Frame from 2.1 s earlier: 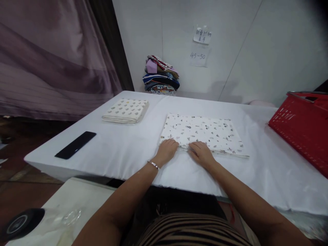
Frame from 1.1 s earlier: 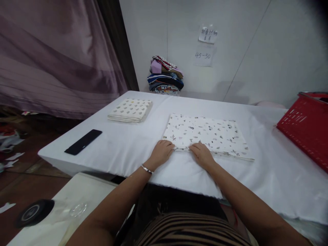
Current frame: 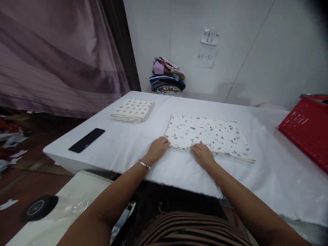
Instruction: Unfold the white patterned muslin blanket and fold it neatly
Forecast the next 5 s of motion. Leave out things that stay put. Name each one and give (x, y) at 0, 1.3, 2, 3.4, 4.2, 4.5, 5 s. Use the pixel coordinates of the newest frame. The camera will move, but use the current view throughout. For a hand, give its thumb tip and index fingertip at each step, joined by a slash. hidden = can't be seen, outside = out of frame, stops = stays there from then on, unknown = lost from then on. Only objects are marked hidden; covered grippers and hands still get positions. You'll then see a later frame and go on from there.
white patterned muslin blanket: (206, 135) (198, 131) stops
right hand: (193, 150)/(190, 149) (245, 154)/(241, 152) (254, 156)/(248, 154) (253, 157)/(248, 155) (252, 158)/(247, 153) stops

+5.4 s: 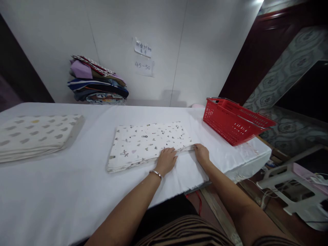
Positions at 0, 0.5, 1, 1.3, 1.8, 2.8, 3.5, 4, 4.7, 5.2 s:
left hand: (176, 157)/(178, 154) (176, 157)/(177, 154) (176, 156)/(177, 151) (176, 156)/(177, 151) (176, 157)/(178, 152) (175, 157)/(178, 152) (172, 155)/(175, 149) (168, 155)/(170, 156) (195, 164)/(195, 153) (195, 163)/(195, 153)
right hand: (195, 147)/(193, 146) (196, 148)/(193, 148) (197, 150)/(197, 150) (198, 149)/(197, 148) (198, 147)/(196, 147) (195, 141)/(193, 141) (195, 147)/(195, 149) (197, 149)/(197, 149) (197, 149)/(197, 147) (188, 142)/(189, 138)

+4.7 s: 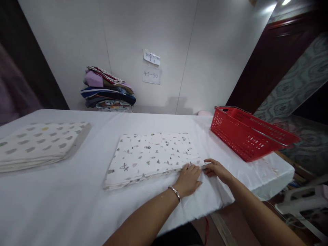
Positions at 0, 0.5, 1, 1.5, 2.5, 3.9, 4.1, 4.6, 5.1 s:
left hand: (203, 183)/(203, 170) (203, 183)/(203, 171) (202, 183)/(201, 173) (202, 183)/(201, 172) (154, 161)/(149, 153) (135, 148)/(129, 143) (135, 148)/(130, 143) (140, 162)/(139, 157) (145, 177)/(143, 169)
right hand: (205, 165)/(204, 162) (195, 155)/(196, 150) (185, 137)/(187, 133) (186, 139)/(186, 134) (171, 152)/(171, 144) (159, 148)/(160, 143) (181, 154)/(181, 148) (208, 160)/(206, 164) (200, 161)/(205, 165)

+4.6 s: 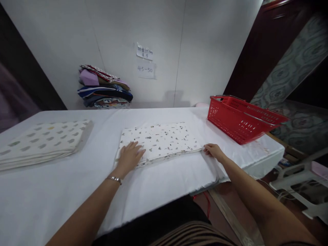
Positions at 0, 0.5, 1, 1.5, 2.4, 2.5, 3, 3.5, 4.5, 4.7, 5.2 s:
left hand: (143, 150)/(142, 147) (148, 162)/(147, 156) (149, 163)/(147, 156) (148, 166)/(148, 158) (153, 164)/(156, 160) (153, 163)/(156, 160) (154, 165)/(155, 160) (140, 163)/(140, 165) (121, 164)/(119, 161) (122, 164)/(118, 163) (122, 166)/(120, 165)
right hand: (204, 145)/(203, 149) (198, 146)/(202, 149) (197, 147)/(202, 150) (198, 146)/(201, 147) (185, 153)/(182, 152) (185, 153)/(181, 152) (181, 156)/(176, 154) (171, 157)/(167, 156) (146, 164)/(142, 165) (137, 164)/(135, 166) (126, 142)/(125, 137)

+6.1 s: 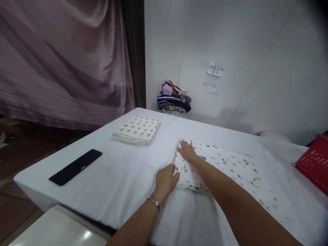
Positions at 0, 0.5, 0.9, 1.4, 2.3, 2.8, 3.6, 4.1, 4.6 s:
white patterned muslin blanket: (217, 166) (220, 168) (223, 171) (227, 173) stops
left hand: (177, 173)/(175, 171) (177, 172)/(175, 169) (179, 171)/(175, 167) (193, 186)/(193, 183) (195, 184)/(197, 184) (196, 186)/(198, 189) (198, 186)/(199, 188) (199, 188)/(200, 190) (194, 185)/(196, 184)
right hand: (178, 148)/(180, 142) (196, 191)/(192, 176) (222, 202)/(215, 188) (224, 196)/(217, 191) (214, 189)/(209, 187) (216, 189)/(210, 186) (212, 192)/(208, 188) stops

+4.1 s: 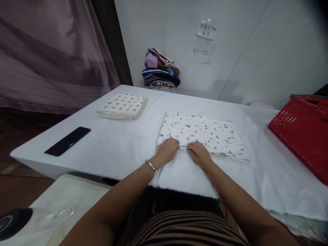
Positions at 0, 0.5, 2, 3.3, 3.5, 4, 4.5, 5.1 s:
left hand: (178, 148)/(179, 149) (174, 146)/(176, 145) (163, 146)/(165, 146) (162, 148)/(163, 148) (161, 146)/(163, 147) (162, 149)/(164, 147) (162, 142)/(162, 143) (160, 146)/(162, 147)

